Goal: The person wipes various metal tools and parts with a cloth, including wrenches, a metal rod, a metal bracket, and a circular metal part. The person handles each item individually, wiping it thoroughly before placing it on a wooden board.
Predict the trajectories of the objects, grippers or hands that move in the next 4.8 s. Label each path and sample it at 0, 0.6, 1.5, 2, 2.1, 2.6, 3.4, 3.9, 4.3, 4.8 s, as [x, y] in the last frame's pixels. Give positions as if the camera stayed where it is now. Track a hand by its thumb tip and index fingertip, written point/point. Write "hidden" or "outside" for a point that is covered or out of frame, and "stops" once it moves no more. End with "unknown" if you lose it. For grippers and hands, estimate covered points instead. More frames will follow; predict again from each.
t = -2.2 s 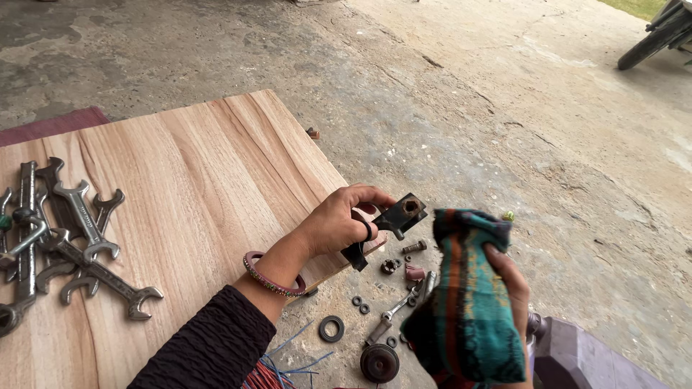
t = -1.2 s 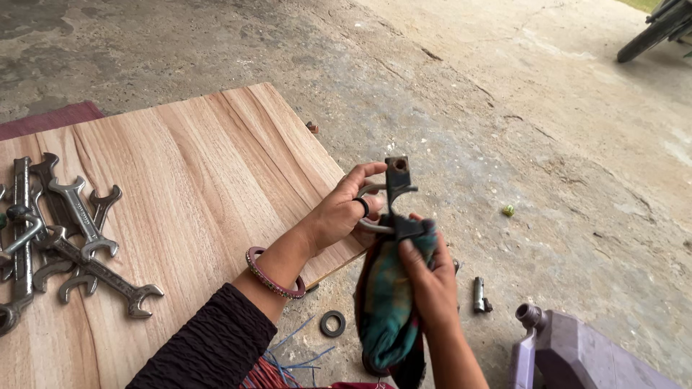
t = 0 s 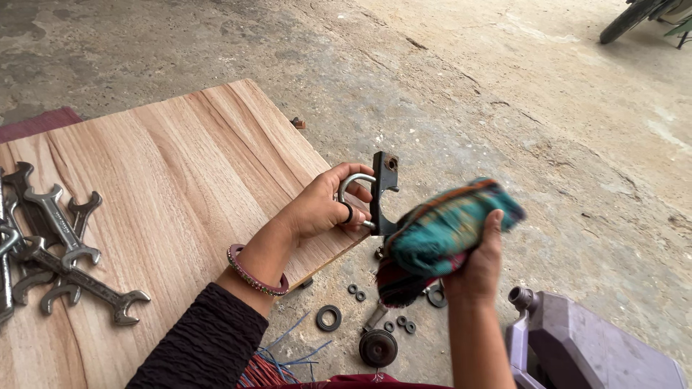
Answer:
multicolored patterned cloth: [443, 236] [385, 236] [356, 296] [381, 291] [392, 293] [366, 266] [395, 273] [390, 233] [413, 233] [391, 242]
black metal bracket with U-bolt: [375, 194] [353, 225] [358, 215] [373, 224] [378, 221] [340, 207] [348, 208] [359, 207] [330, 198] [214, 181]
left hand: [361, 219]/[373, 176] [348, 212]/[376, 194] [346, 193]/[364, 169] [354, 197]/[366, 185] [369, 200]/[380, 178] [374, 209]/[404, 202] [361, 170]/[387, 163] [370, 169]/[401, 185] [328, 144]/[360, 169] [211, 138]/[203, 139]
right hand: [492, 213]/[467, 198] [400, 263]/[388, 215] [356, 293]/[354, 247] [393, 273]/[380, 247] [401, 268]/[392, 243] [379, 277]/[367, 244] [399, 256]/[393, 230] [385, 248]/[381, 226] [419, 229]/[429, 211] [392, 239]/[404, 215]

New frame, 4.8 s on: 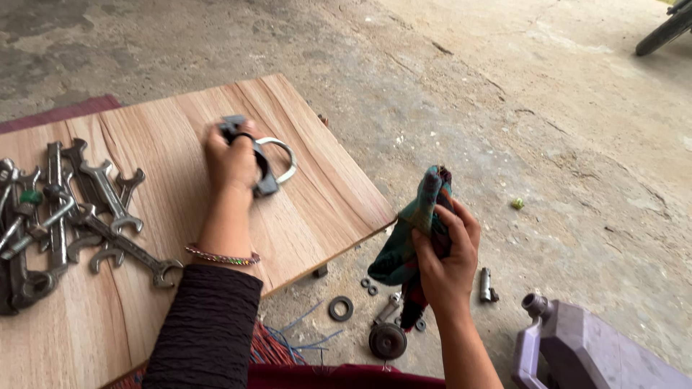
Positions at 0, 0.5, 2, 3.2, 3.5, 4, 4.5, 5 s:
multicolored patterned cloth: [416, 236] [468, 232] [420, 211] [424, 184] [444, 189] [449, 182] [476, 169] [428, 174]
black metal bracket with U-bolt: [259, 160] [274, 135] stops
round black metal horn: [387, 340] [387, 340] [371, 153] [386, 174] [388, 173] [396, 186] [398, 190] [388, 182]
left hand: [251, 122]/[242, 123] [287, 155]/[263, 107] [358, 115]/[392, 138] [390, 131]/[415, 173] [389, 127]/[416, 164] [417, 147]/[424, 188] [421, 154]/[426, 188] [399, 134]/[423, 174]
right hand: [418, 233]/[432, 210] [469, 229]/[489, 206] [427, 216]/[462, 178] [431, 211]/[420, 188] [454, 223]/[435, 197] [444, 203]/[435, 177] [470, 199]/[479, 158] [430, 208]/[415, 181]

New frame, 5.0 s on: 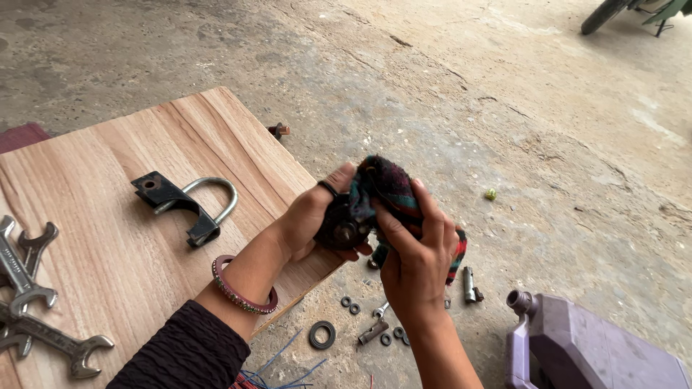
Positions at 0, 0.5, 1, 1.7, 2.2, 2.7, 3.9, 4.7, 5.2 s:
multicolored patterned cloth: [389, 197] [382, 206] [351, 218] [396, 230] [369, 222] [384, 216] [387, 258] [397, 269] [400, 269]
round black metal horn: [344, 225] [335, 203] [309, 198] [358, 201] [352, 184] [365, 191] [381, 210] [381, 217] [379, 221]
left hand: [350, 160]/[384, 197] [308, 151]/[354, 173] [283, 154]/[313, 176] [355, 191]/[345, 180] [339, 182]/[330, 167] [355, 188]/[352, 179] [382, 240]/[386, 168] [385, 255]/[391, 169] [385, 260]/[389, 175]
right hand: [396, 233]/[376, 207] [385, 246]/[360, 218] [364, 252]/[348, 217] [380, 231]/[400, 189] [384, 246]/[368, 218] [381, 237]/[375, 203] [378, 239]/[398, 199] [395, 236]/[391, 207] [396, 242]/[394, 210]

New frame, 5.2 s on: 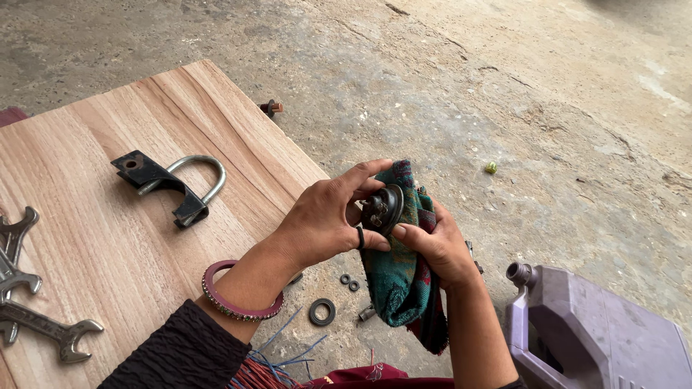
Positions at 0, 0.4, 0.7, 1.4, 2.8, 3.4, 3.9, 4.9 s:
multicolored patterned cloth: [402, 257] [401, 258] [400, 268] [402, 269] [393, 260] [379, 225] [366, 223] [369, 240]
round black metal horn: [382, 210] [379, 202] [383, 203] [387, 211] hidden [174, 194] stops
left hand: [388, 250]/[391, 160] [394, 238]/[395, 155] [397, 238]/[399, 154] [376, 197]/[379, 189] [259, 158]/[237, 154] [392, 245]/[363, 172] [350, 201]/[356, 168] [337, 209]/[358, 182]
right hand: [398, 230]/[395, 196] [403, 224]/[396, 202] [402, 219]/[396, 212] [412, 220]/[408, 210] [401, 219]/[398, 213] [404, 246]/[407, 188] [381, 262]/[391, 206] [402, 236]/[373, 226]

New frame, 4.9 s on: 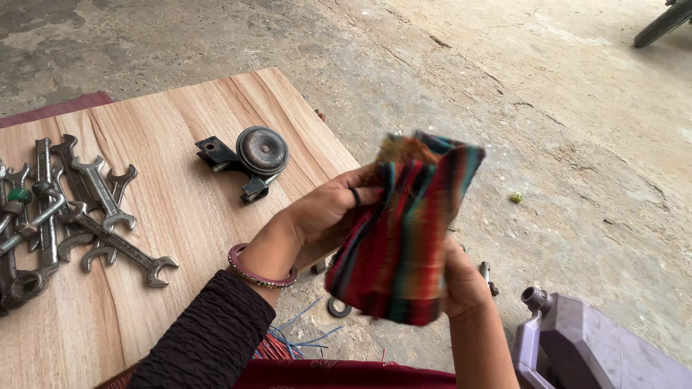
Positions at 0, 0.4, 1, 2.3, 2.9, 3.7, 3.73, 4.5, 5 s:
multicolored patterned cloth: [405, 229] [402, 245] [478, 215] [321, 222] [328, 234] [341, 232] [337, 232] [342, 222] [337, 218]
left hand: [381, 193]/[402, 174] [398, 193]/[401, 196] [403, 201]/[408, 216] [268, 178]/[273, 158] [275, 224]/[260, 182] [304, 231]/[311, 217] [301, 223]/[311, 209] [334, 258]/[315, 243] [319, 237]/[332, 223]
right hand: [436, 231]/[409, 221] [422, 236]/[408, 220] [526, 223]/[482, 187] [374, 233]/[369, 230] [380, 233]/[375, 214] [371, 241]/[369, 212] [371, 242]/[367, 214] [368, 252]/[361, 218] [361, 249]/[357, 215]

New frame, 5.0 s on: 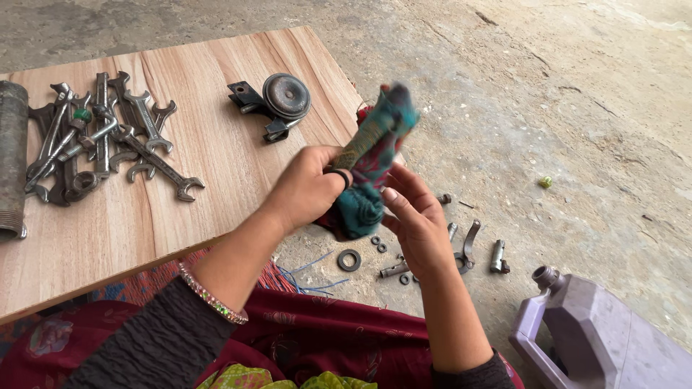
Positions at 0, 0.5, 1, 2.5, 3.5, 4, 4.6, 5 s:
multicolored patterned cloth: [370, 162] [419, 142] [470, 184] [568, 155] [475, 132] [480, 144] [615, 139] [457, 128]
curved flat metal lever: [470, 242] hidden hidden hidden hidden hidden [498, 132] [493, 120]
left hand: [351, 178]/[364, 167] [387, 178]/[364, 109] [486, 138]/[483, 129] [503, 207]/[513, 207] [460, 216]/[471, 218] [438, 198]/[460, 194] [460, 145]/[492, 139] [439, 102]/[455, 108]
right hand: [391, 193]/[388, 165] [399, 200]/[434, 147] [480, 228]/[492, 152] [540, 177]/[572, 160] [459, 167]/[494, 132] [464, 177]/[500, 141] [564, 167]/[623, 143] [459, 178]/[494, 123]

